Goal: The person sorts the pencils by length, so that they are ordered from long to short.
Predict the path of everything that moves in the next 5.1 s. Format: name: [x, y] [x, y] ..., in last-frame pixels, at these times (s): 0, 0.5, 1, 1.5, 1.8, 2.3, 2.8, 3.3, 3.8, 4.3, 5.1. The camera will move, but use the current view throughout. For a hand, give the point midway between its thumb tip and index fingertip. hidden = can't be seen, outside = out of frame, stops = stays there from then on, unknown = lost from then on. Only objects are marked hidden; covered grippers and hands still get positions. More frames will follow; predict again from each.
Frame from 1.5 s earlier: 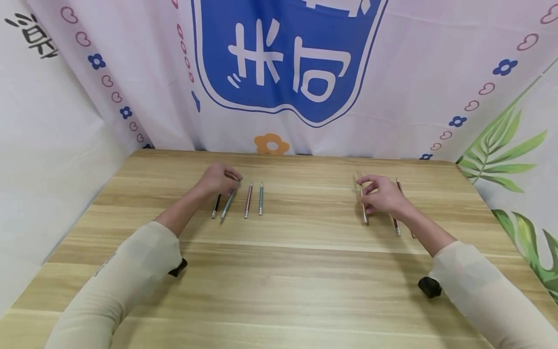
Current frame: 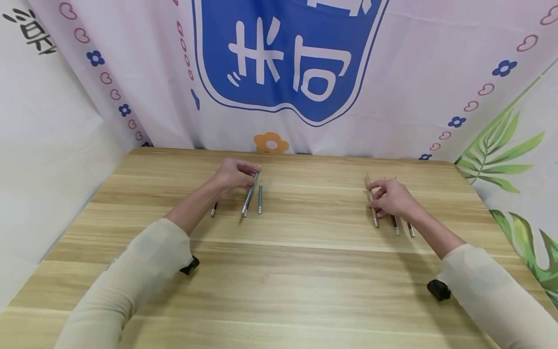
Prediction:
long teal pencil: [250, 193] [257, 193] [265, 192] [281, 195] [292, 196] [309, 198] [331, 197] [351, 200] [355, 199] stops
left hand: [250, 177] [256, 177] [264, 177] [280, 177] [290, 179] [308, 182] [327, 184] [345, 187] [350, 186] stops

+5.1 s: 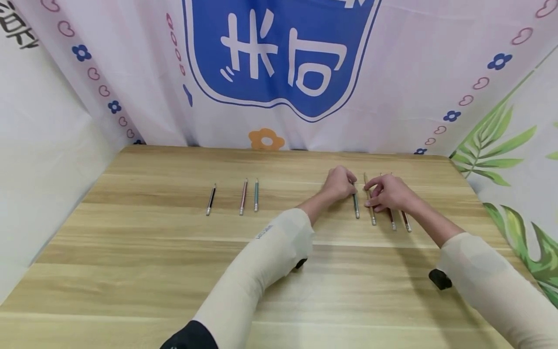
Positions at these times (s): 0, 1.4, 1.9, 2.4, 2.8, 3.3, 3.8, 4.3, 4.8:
left hand: [348, 186] [313, 183] [286, 179] [257, 177] [235, 176] [219, 177] [216, 178] [215, 177] [213, 175]
right hand: [356, 197] [340, 190] [327, 192] [310, 193] [291, 191] [265, 188] [243, 187] [233, 184] [228, 190]

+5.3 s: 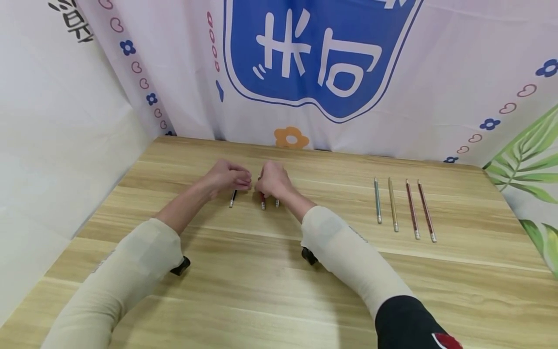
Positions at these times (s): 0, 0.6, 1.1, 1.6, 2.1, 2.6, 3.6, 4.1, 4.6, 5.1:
short red pencil: [262, 194] [265, 187] [275, 182] [291, 182] [307, 186] [327, 190] [364, 199] [367, 200] stops
short teal pencil: [277, 203] [277, 203] [277, 203] [277, 203] [277, 203] [277, 203] [277, 203] [277, 203] [277, 203] [287, 192]
left hand: [242, 175] [248, 170] [261, 167] [276, 167] [289, 170] [305, 173] [294, 173] [273, 174] [273, 180] [276, 182]
right hand: [254, 188] [255, 179] [264, 172] [280, 171] [296, 175] [315, 181] [351, 188] [354, 189] stops

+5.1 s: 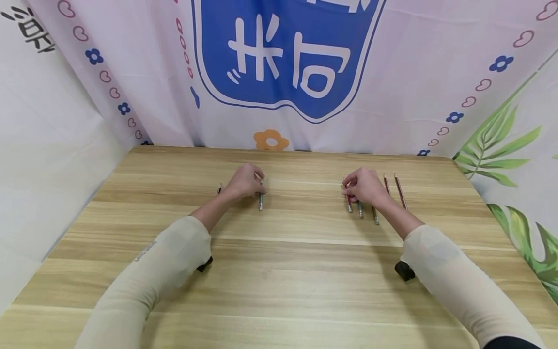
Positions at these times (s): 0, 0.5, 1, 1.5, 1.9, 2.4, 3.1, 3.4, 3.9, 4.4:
short teal pencil: [262, 195] [262, 194] [276, 193] [295, 192] [309, 193] [326, 195] [332, 195] stops
left hand: [258, 186] [260, 184] [276, 184] [293, 182] [305, 183] [321, 186] [327, 186] [328, 187] [327, 187] [314, 183]

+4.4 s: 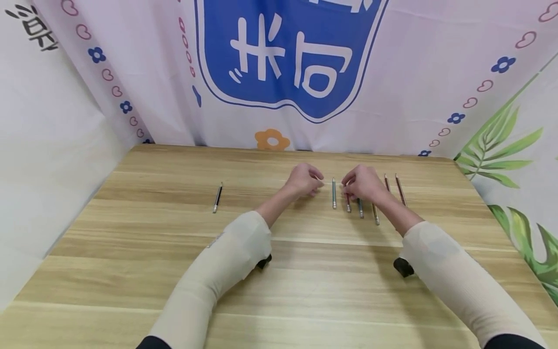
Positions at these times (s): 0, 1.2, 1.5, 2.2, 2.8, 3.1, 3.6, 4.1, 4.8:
short black pencil: [218, 198] [218, 198] [218, 198] [217, 197] [245, 192] [257, 191] [280, 191] [304, 192] [318, 192]
left hand: [315, 182] [215, 180] [213, 186] [213, 190] [240, 187] [251, 185] [274, 184] [295, 185] [310, 186]
right hand: [335, 187] [321, 190] stops

